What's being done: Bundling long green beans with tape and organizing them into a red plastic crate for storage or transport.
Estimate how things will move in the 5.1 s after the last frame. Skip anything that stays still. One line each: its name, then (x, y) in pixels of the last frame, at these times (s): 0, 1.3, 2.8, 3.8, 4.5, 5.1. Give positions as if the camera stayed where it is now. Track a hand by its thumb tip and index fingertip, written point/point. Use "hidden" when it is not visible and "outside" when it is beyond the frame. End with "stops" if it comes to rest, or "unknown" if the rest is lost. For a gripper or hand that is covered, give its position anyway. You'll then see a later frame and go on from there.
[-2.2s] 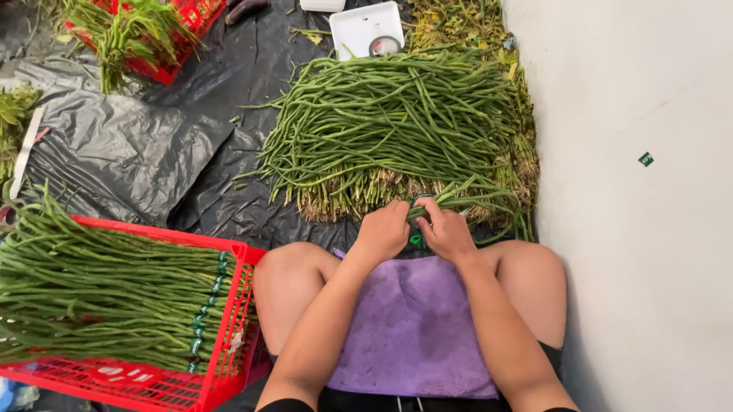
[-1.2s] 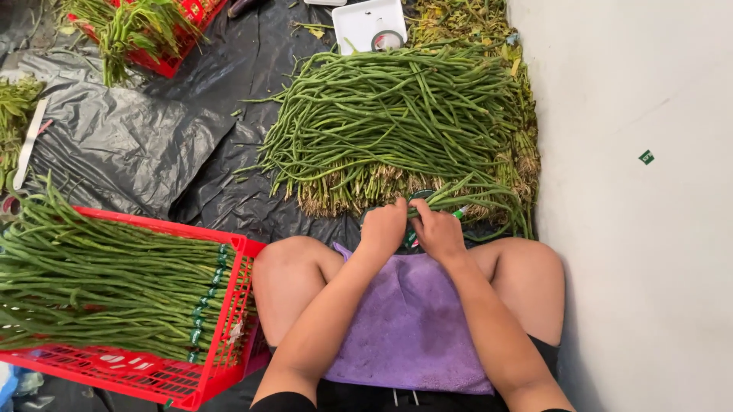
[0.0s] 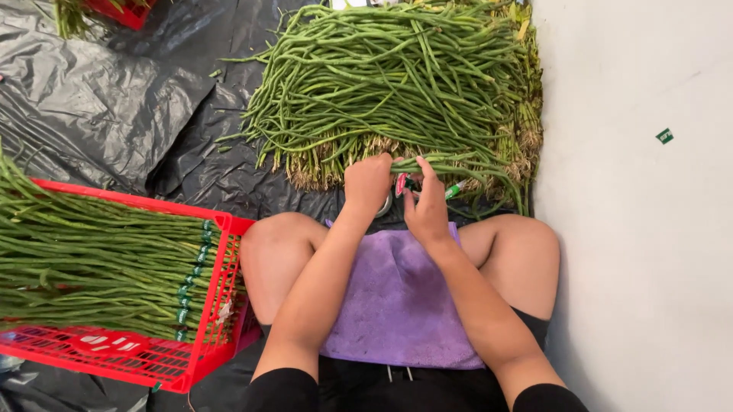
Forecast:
small bunch of long green beans: (444, 166) (442, 163) (463, 172) stops
green printed tape roll: (404, 185) (407, 191) (407, 193) (411, 199) (406, 196) (395, 190)
left hand: (394, 164)/(382, 170) (406, 158)/(390, 170) (398, 163)/(391, 177) (405, 171)/(395, 179) (394, 174)/(390, 181) (392, 158)/(380, 177)
right hand: (408, 189)/(419, 158) (413, 181)/(411, 173) (411, 173)/(405, 174) (413, 167)/(411, 158) (403, 169)/(404, 171) (399, 180)/(404, 154)

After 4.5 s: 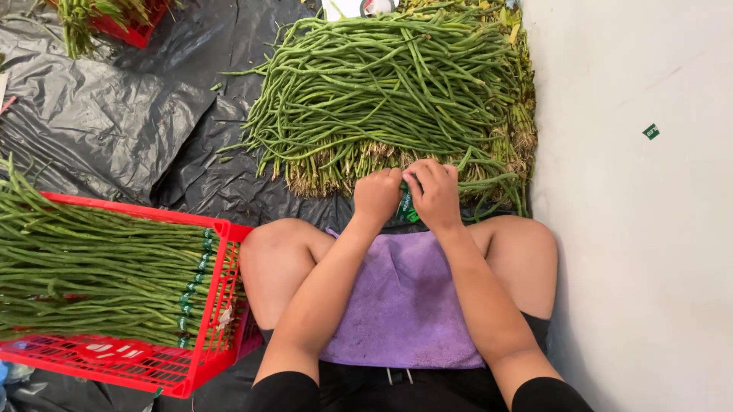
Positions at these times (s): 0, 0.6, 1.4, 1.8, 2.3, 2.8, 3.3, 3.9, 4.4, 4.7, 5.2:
small bunch of long green beans: (467, 183) (464, 179) (452, 207) (451, 211) (447, 208) (444, 210) (433, 207) (425, 204) (410, 194) (409, 192) (412, 197)
green printed tape roll: (407, 199) (396, 193) (412, 209) (424, 213) (423, 171) (425, 180) (414, 183) (415, 194) (408, 182) (406, 182) (412, 182)
left hand: (395, 177)/(392, 184) (393, 162)/(381, 181) (418, 177)/(406, 189) (420, 178)/(414, 191) (421, 207)/(416, 197) (414, 206)/(410, 197) (420, 213)/(405, 205) (410, 216)/(401, 205) (413, 207)/(400, 203) (413, 202)/(399, 204) (417, 207)/(405, 194)
right hand: (403, 172)/(404, 174) (399, 183)/(404, 157) (424, 190)/(415, 187) (429, 193)/(419, 183) (431, 179)/(435, 153) (428, 183)/(430, 164) (421, 181)/(418, 179) (410, 227)/(406, 192) (411, 195)/(411, 190) (410, 191)/(410, 190) (412, 186)/(414, 183)

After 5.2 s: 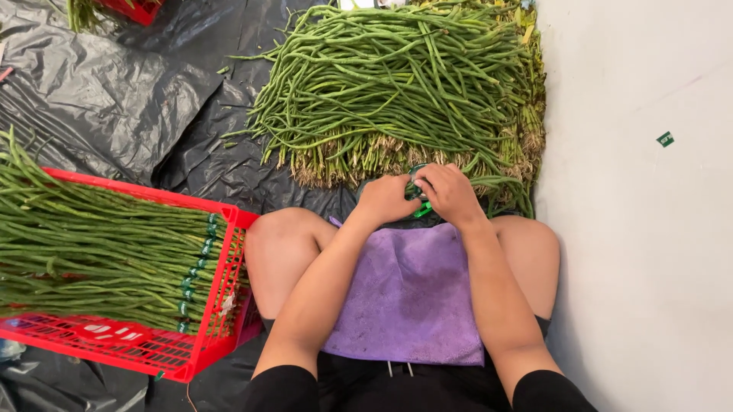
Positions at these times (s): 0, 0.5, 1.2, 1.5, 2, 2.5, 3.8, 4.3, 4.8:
small bunch of long green beans: (415, 192) (481, 184) (482, 185) (483, 185) (430, 185) (482, 188) (475, 182) stops
left hand: (419, 202)/(407, 189) (422, 201)/(403, 202) (429, 205)/(406, 203) (428, 203)/(405, 204) (421, 200)/(404, 198) (425, 200)/(403, 198) (420, 196)/(403, 188) (417, 196)/(401, 194) (418, 197)/(400, 196)

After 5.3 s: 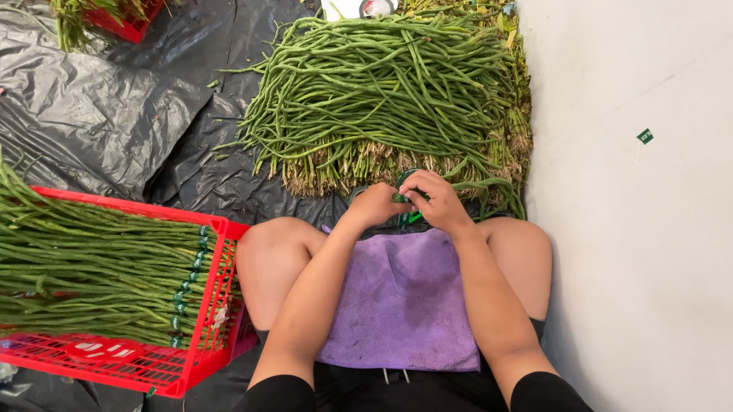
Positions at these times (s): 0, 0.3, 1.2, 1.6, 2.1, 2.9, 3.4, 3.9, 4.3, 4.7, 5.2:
small bunch of long green beans: (464, 187) (464, 188) (461, 185) (463, 185) (475, 187) (446, 213) (431, 212) (413, 194) (412, 178) (408, 176) (415, 180)
green printed tape roll: (403, 207) (403, 207) (397, 180) (395, 181) (405, 185) (413, 179) (405, 165) (388, 156) (380, 150) stops
left hand: (411, 207)/(391, 214) (414, 210)/(389, 216) (405, 200)/(390, 198) (403, 194)/(388, 195) (415, 205)/(398, 199) (425, 203)/(420, 192) (417, 197)/(411, 193) (402, 187)/(389, 182) (393, 181)/(381, 168) (395, 177)/(387, 158) (402, 176)/(403, 162)
right hand: (404, 191)/(401, 193) (402, 190)/(401, 195) (403, 187)/(398, 188) (399, 190)/(398, 185) (411, 183)/(421, 169) (420, 183)/(422, 154) (412, 162)/(418, 134) (391, 142)/(403, 117) (386, 138)/(388, 111) (382, 140)/(386, 110) (381, 143)/(383, 116)

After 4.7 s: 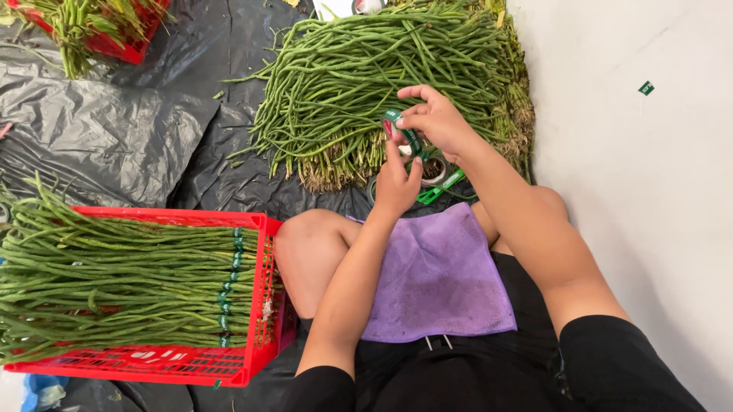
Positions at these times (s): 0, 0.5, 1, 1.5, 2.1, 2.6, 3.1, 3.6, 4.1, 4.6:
green printed tape roll: (401, 134) (403, 135) (404, 136) (394, 131) (401, 127) (413, 126) (410, 132) (419, 155) (413, 167) (406, 165)
left hand: (418, 156)/(408, 139) (424, 156)/(422, 143) (424, 161)/(421, 150) (417, 154)/(403, 139) (402, 155)/(390, 150) (416, 163)/(406, 153) (406, 160)/(403, 153) (400, 154)/(398, 149) (402, 156)/(392, 161) (393, 151)/(383, 156)
right hand: (401, 123)/(401, 94) (401, 126)/(399, 100) (401, 129)/(404, 102) (400, 125)/(403, 102) (409, 120)/(414, 105) (422, 113)/(427, 104) (415, 125)/(419, 115) (428, 166)/(437, 158) (427, 190)/(434, 189) (414, 211)/(416, 191)

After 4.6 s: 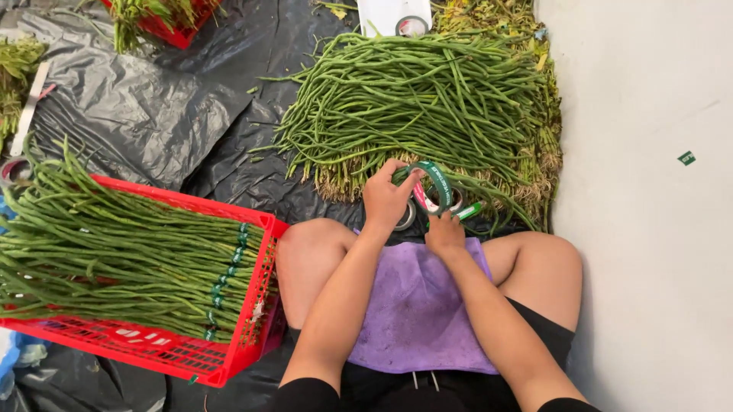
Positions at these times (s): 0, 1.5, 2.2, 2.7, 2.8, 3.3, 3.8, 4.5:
small bunch of long green beans: (456, 180) (430, 169) (427, 163) (415, 159) (415, 158) (414, 158) (417, 159) (430, 173)
green printed tape roll: (431, 188) (401, 180) (423, 195) (407, 188) (407, 188) (409, 187) (415, 192) (422, 204)
green utility knife: (465, 214) (471, 201) (480, 189) (487, 193) (486, 193) (494, 173) (477, 159) (465, 171)
left hand: (420, 172)/(410, 175) (390, 165)/(379, 165) (415, 179)/(398, 171) (398, 176)/(385, 166) (399, 177)/(386, 165) (399, 174)/(387, 165) (407, 180)/(394, 169) (412, 192)/(403, 180)
right hand: (428, 234)/(433, 214) (476, 183)/(472, 178) (472, 189)/(476, 165) (500, 177)/(513, 161) (502, 176)/(512, 163) (514, 176)/(512, 176) (478, 187)/(483, 169) (471, 185)/(471, 175)

